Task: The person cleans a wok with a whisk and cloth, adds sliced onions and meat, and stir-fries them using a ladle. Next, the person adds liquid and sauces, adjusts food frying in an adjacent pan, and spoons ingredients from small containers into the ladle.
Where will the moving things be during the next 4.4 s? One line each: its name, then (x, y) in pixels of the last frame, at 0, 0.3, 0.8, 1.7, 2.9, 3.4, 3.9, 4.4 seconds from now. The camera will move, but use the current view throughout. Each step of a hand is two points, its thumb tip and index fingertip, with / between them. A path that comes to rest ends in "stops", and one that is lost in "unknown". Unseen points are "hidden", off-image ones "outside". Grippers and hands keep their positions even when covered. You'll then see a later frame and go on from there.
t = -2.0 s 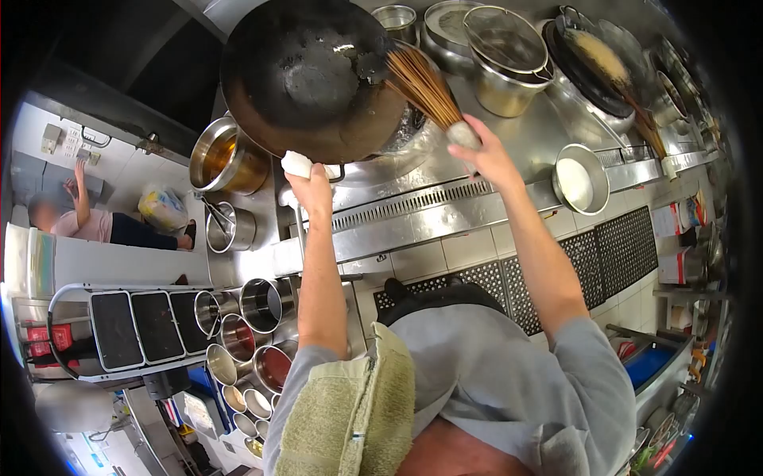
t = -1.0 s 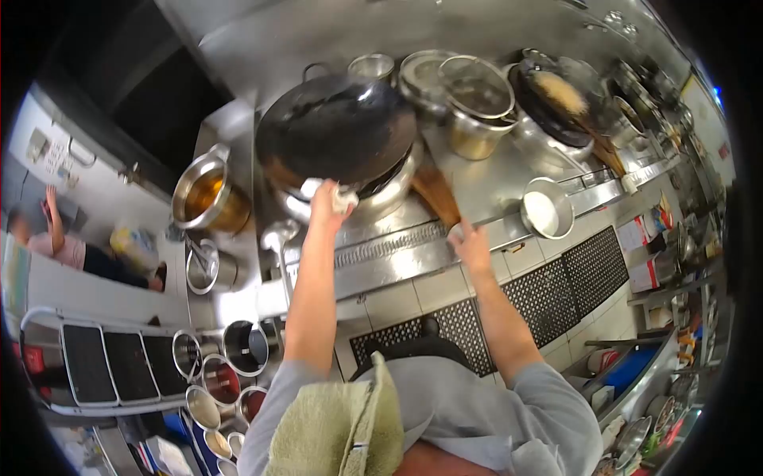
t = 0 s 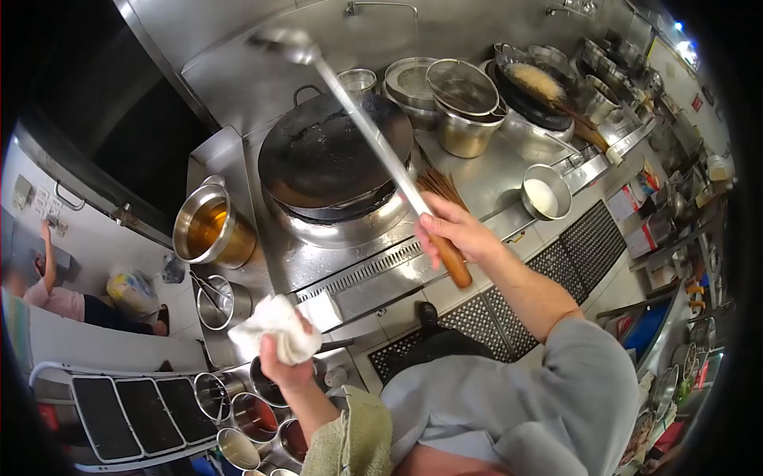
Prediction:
large black wok: (335, 151) (335, 151) (335, 151) (335, 151) (335, 151) (335, 151) (334, 147) (301, 154)
bamboo wok whisk: (439, 190) (439, 190) (439, 190) (439, 190) (404, 130) (341, 160) (315, 159) (439, 174)
white cloth: (274, 330) (318, 307) (321, 284) (363, 228) (343, 365) (337, 215) (341, 213) (299, 225)
steel ladle with wooden handle: (372, 143) (423, 81) (423, 74) (399, 119) (301, 308) (318, 296) stops
left hand: (263, 342)/(273, 307) (306, 305)/(313, 291) (341, 279)/(317, 264) (381, 228)/(361, 206) (352, 364)/(333, 361) (314, 201)/(341, 200) (343, 203)/(346, 199) (314, 220)/(310, 214)
right hand: (420, 227)/(404, 208) (422, 109)/(423, 111) (423, 60)/(423, 62) (431, 180)/(432, 157) (457, 165)/(445, 134) (377, 161)/(361, 147) (346, 168)/(338, 164) (454, 213)/(450, 201)

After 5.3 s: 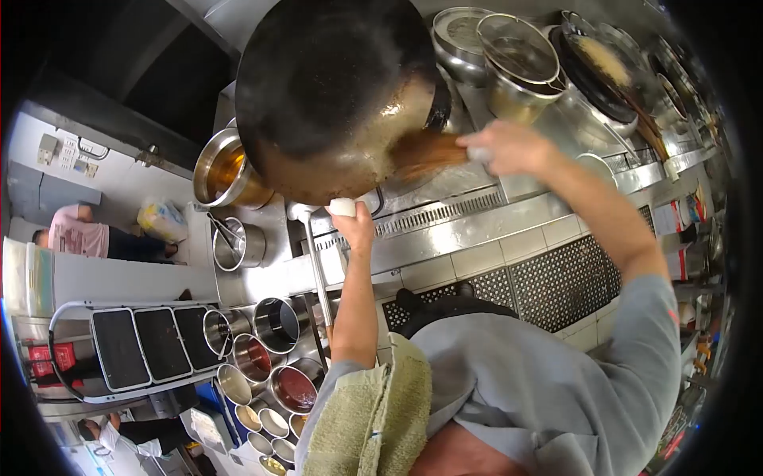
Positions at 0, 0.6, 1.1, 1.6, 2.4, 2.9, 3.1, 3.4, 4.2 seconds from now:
large black wok: (336, 95) (342, 93) (338, 96) (360, 99) (342, 109) stops
bamboo wok whisk: (439, 151) (422, 138) (413, 76) (486, 166) (477, 164) stops
white cloth: (342, 208) (344, 201) (342, 197) (348, 173) (295, 339) (357, 258) (350, 245) (351, 250) hidden
steel ladle with wooden handle: (317, 271) (317, 271) (317, 271) (317, 271) (288, 308) (182, 257) (194, 228) (185, 228) (358, 106)
left hand: (356, 204)/(340, 198) (356, 197)/(337, 192) (354, 195)/(336, 191) (359, 163)/(363, 164) (285, 337)/(292, 319) (367, 264)/(348, 257) (363, 250)/(344, 249) (366, 256)/(339, 251) (363, 192)/(340, 171)
right hand: (490, 164)/(453, 138) (484, 158)/(450, 134) (473, 95)/(433, 66) (501, 213)/(510, 186) (348, 299)/(353, 293) (275, 229)/(273, 214) (241, 196)/(248, 191) (235, 186)/(242, 184) (413, 122)/(412, 117)

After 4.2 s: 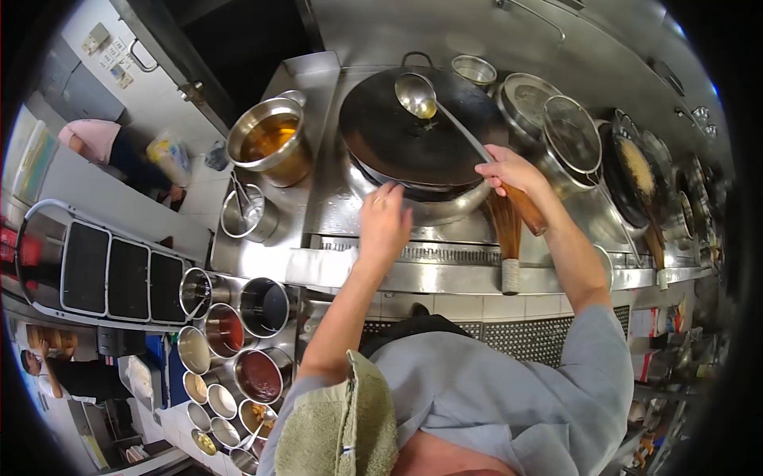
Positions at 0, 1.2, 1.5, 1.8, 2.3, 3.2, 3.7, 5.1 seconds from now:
steel ladle with wooden handle: (471, 143) outside outside outside outside outside outside (483, 205)
left hand: (412, 213)/(399, 186) (281, 468)/(287, 467) (282, 463)/(288, 463) (277, 466)/(282, 467) outside outside (244, 413)/(238, 406) (435, 229)/(440, 217)
right hand: (477, 169)/(475, 163) (275, 456)/(268, 457) (281, 452)/(271, 458) (278, 451)/(270, 457) (270, 454)/(269, 455) (249, 471)/(250, 469) (290, 233)/(288, 221) (505, 249)/(504, 242)

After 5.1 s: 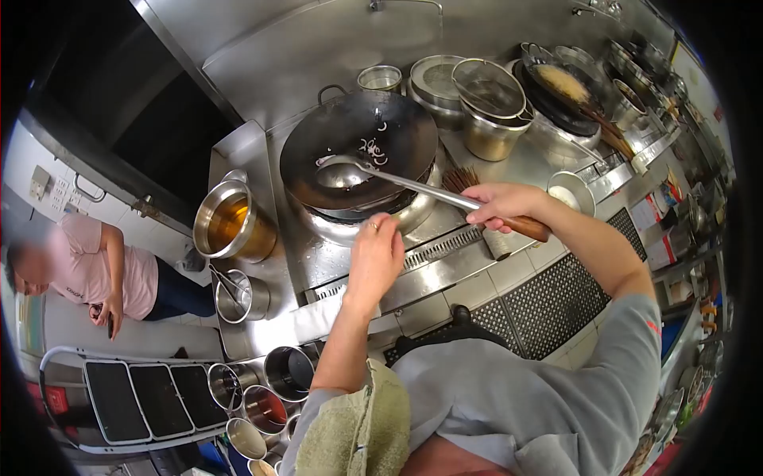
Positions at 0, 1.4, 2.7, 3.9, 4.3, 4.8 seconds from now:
small steel bowl for pale chunks: outside outside (490, 317) hidden (617, 457) (622, 470)

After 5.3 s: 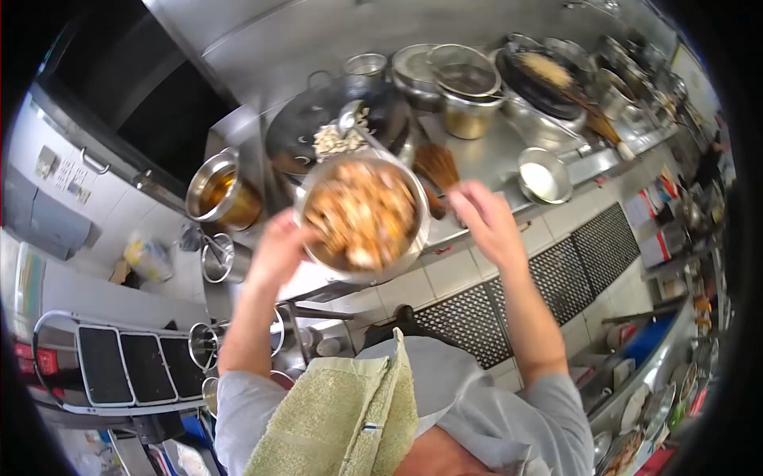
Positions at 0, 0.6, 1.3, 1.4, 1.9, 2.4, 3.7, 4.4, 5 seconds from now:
steel ladle with wooden handle: (381, 149) (407, 170) (668, 304) (658, 351) (634, 435) (664, 436) (661, 426) (659, 430) (671, 312)
small steel bowl for sliced meat: (360, 217) (305, 83) (501, 190) (582, 342) (593, 450) (605, 462) (598, 444) hidden hidden
left hand: (320, 232)/(326, 220) (298, 90)/(299, 85) (542, 318)/(551, 306) (569, 384)/(575, 378) (589, 440)/(586, 439) (621, 444)/(626, 439) (611, 424)/(610, 422) unknown
right hand: (452, 210)/(455, 205) (420, 224)/(429, 200) (597, 383)/(623, 342) (588, 414)/(612, 384) (579, 471)/(594, 451) (618, 460)/(627, 450) (644, 430)/(641, 427) (645, 425)/(642, 427) (640, 364)/(638, 346)

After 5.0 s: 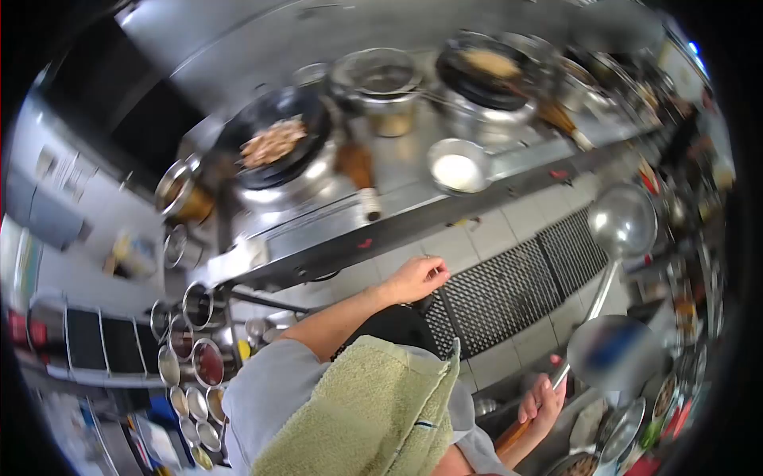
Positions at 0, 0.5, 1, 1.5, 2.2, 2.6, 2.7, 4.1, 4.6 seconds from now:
large black wok: (272, 133) (258, 136) (257, 142) (271, 153) (274, 150) (269, 132) stops
steel ladle with wooden handle: (593, 315) (284, 140) (262, 151) (287, 152) (287, 154) (306, 171) (236, 178) (165, 304) (257, 149)
left hand: (445, 275)/(440, 274) (262, 165)/(259, 170) (256, 174)/(256, 178) (277, 189)/(274, 198) (272, 192)/(267, 195) (255, 170)/(252, 160) (281, 246)/(280, 239) (213, 347)/(213, 340) (246, 186)/(244, 180)
right hand: (549, 380)/(555, 356) (284, 155)/(289, 153) (275, 175)/(276, 148) (306, 169)/(297, 144) (307, 180)/(295, 152) (311, 207)/(315, 185) (261, 217)/(261, 200) (176, 294)/(176, 304) (278, 177)/(267, 147)

